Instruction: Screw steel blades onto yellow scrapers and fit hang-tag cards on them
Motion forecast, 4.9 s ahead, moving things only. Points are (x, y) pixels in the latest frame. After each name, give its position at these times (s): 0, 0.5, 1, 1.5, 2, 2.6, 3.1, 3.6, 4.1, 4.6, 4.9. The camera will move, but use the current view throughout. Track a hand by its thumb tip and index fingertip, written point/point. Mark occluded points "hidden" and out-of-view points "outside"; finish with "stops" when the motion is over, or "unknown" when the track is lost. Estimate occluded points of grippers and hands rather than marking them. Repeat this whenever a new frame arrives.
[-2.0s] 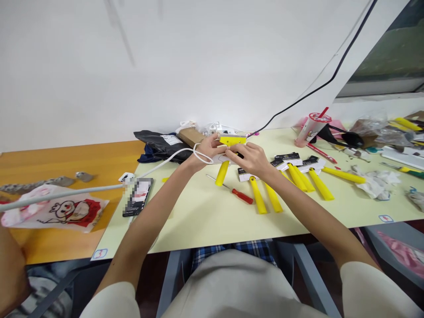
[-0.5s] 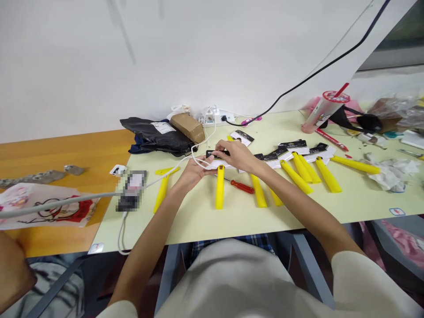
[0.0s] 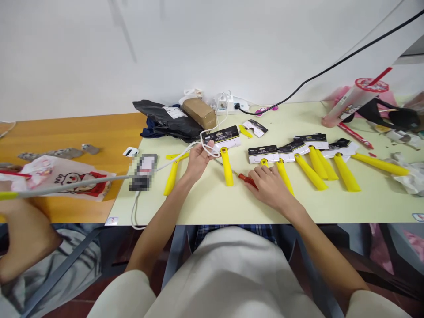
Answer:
yellow scraper with hang-tag card: (225, 157) (222, 168) (234, 178) (247, 175) (254, 174) stops
red-handled screwdriver: (242, 178) (284, 163) (262, 170) (281, 165) (288, 147) (248, 124) (246, 127) (252, 121) (236, 107) (239, 117) (235, 124)
yellow scraper without card: (173, 170) (173, 170) (173, 170) (173, 170) (176, 170) (230, 166) (233, 161) (237, 162) (228, 161) (240, 152) (239, 149)
small yellow clamp plate: (245, 132) (245, 132) (245, 132) (245, 132) (245, 132) (245, 132) (245, 131) (246, 129) (220, 127) (229, 134) (225, 141)
left hand: (215, 142)/(211, 148) (214, 150)/(213, 151) (231, 157)/(227, 159) (242, 156)/(238, 150) (179, 163)/(171, 155) (229, 164)/(225, 154) (231, 161)/(230, 155) (232, 162)/(229, 156) (229, 155)/(223, 148) (232, 147)/(226, 145) (229, 148)/(224, 145)
right hand: (245, 182)/(251, 179) (288, 171)/(286, 172) (259, 177)/(262, 171) (286, 177)/(284, 170) (273, 147)/(287, 157) (243, 134)/(246, 134) (248, 136)/(247, 131) (256, 126)/(254, 125) (227, 130)/(241, 123) (228, 139)/(237, 128) (225, 144)/(236, 135)

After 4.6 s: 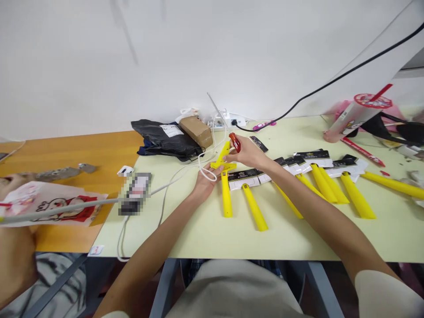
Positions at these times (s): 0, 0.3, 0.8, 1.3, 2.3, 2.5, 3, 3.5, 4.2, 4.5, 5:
red-handled screwdriver: (232, 138) (229, 144) (227, 147) (227, 150) (252, 130) (251, 161) (233, 194) (242, 193) (256, 200) stops
yellow scraper without card: (225, 185) (225, 185) (223, 188) (227, 190) (217, 182) (213, 179) (200, 179) (207, 183) (213, 185) stops
small yellow clamp plate: (223, 154) (219, 161) (217, 164) (223, 168) (219, 165) (216, 162) (199, 160) (212, 162) (220, 167) stops
left hand: (226, 168)/(222, 164) (223, 169)/(219, 164) (223, 167)/(223, 166) (225, 170)/(227, 169) (219, 165)/(219, 163) (214, 161)/(215, 160) (200, 158)/(197, 161) (211, 166)/(209, 165) (220, 167)/(219, 167) stops
right hand: (222, 159)/(232, 148) (220, 164)/(231, 154) (223, 167)/(229, 157) (230, 171)/(233, 161) (246, 137)/(252, 145) (249, 168)/(248, 159) (245, 219)/(234, 199) (256, 213)/(243, 197) (237, 155)/(234, 156) (237, 152)/(235, 153) (247, 149)/(246, 151)

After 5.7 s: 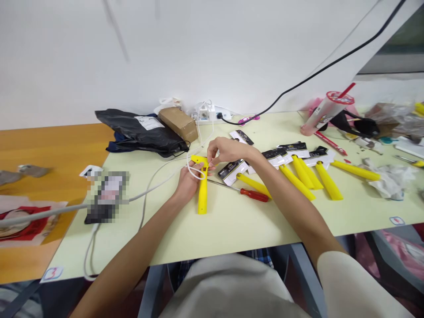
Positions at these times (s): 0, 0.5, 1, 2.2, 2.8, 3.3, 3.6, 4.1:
right hand: (217, 164)/(214, 164) (215, 162)/(214, 160) (214, 161)/(213, 160) (260, 133)/(258, 129) (254, 136)/(256, 132) (214, 145)/(215, 148) (199, 155)/(200, 160) (202, 159)/(202, 158)

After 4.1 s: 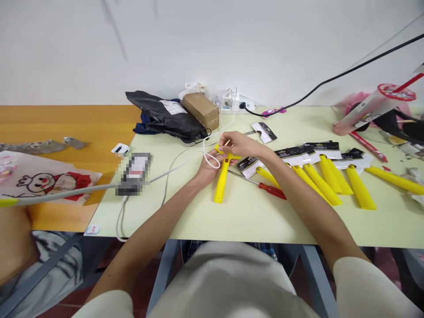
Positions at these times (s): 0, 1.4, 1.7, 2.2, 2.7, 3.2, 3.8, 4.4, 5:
yellow scraper without card: (223, 173) (223, 166) (227, 164) (223, 168) (221, 162) (212, 156) (216, 157) (219, 161) (217, 162)
small yellow clamp plate: (227, 155) (229, 149) (234, 149) (230, 149) (225, 145) (215, 140) (219, 141) (222, 143) (221, 144)
left hand: (231, 154)/(228, 151) (228, 151)/(220, 144) (240, 165)/(234, 153) (235, 162)/(230, 154) (228, 153)/(217, 149) (216, 145)/(208, 144) (220, 148)/(212, 145) (225, 151)/(217, 146) (224, 152)/(217, 146)
right hand: (221, 149)/(221, 148) (231, 153)/(234, 152) (235, 150)/(237, 151) (227, 141)/(232, 147) (242, 142)/(239, 141) (230, 140)/(227, 138) (237, 136)/(236, 137) (237, 143)/(235, 146) (234, 145)/(233, 146)

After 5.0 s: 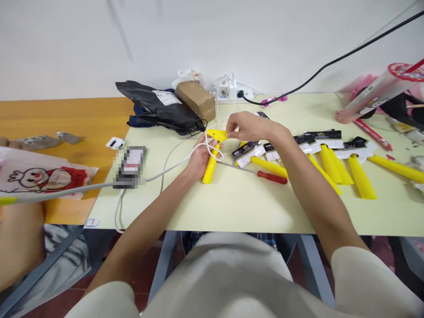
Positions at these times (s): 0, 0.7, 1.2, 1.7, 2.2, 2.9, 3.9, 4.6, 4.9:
steel blade: (235, 133) (235, 133) (235, 133) (235, 133) hidden hidden (228, 128) (226, 124) (224, 129)
right hand: (231, 135)/(230, 136) (230, 139)/(231, 132) (256, 136)/(256, 131) (241, 130)/(239, 130) (218, 138)/(218, 136) (221, 132)/(224, 130) (237, 132)/(237, 130) (234, 132)/(235, 130) (231, 135)/(235, 135)

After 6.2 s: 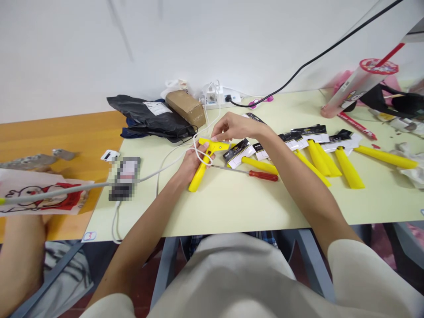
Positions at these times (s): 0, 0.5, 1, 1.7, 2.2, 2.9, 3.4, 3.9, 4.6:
red-handled screwdriver: (254, 174) (254, 174) (253, 174) (247, 183) (229, 124) (228, 112) (224, 117) (215, 118) (213, 118)
yellow scraper without card: (205, 162) (205, 162) (200, 157) (196, 154) (201, 162) stops
small yellow clamp plate: (213, 145) (213, 145) (206, 139) (200, 136) (212, 145) (212, 146) (211, 146) (209, 145) (207, 144)
left hand: (212, 143)/(208, 146) (211, 143)/(208, 144) (201, 137)/(198, 141) (196, 137)/(194, 140) (208, 144)/(205, 145) (208, 143)/(206, 147) (210, 142)/(206, 147) (209, 143)/(205, 149) (210, 150)/(206, 149)
right hand: (212, 142)/(214, 143) (214, 141)/(216, 143) (253, 177)/(256, 171) (246, 188)/(253, 187) (226, 129)/(230, 104) (226, 110)/(224, 97) (220, 116)/(218, 105) (209, 119)/(204, 104) (196, 115)/(194, 99)

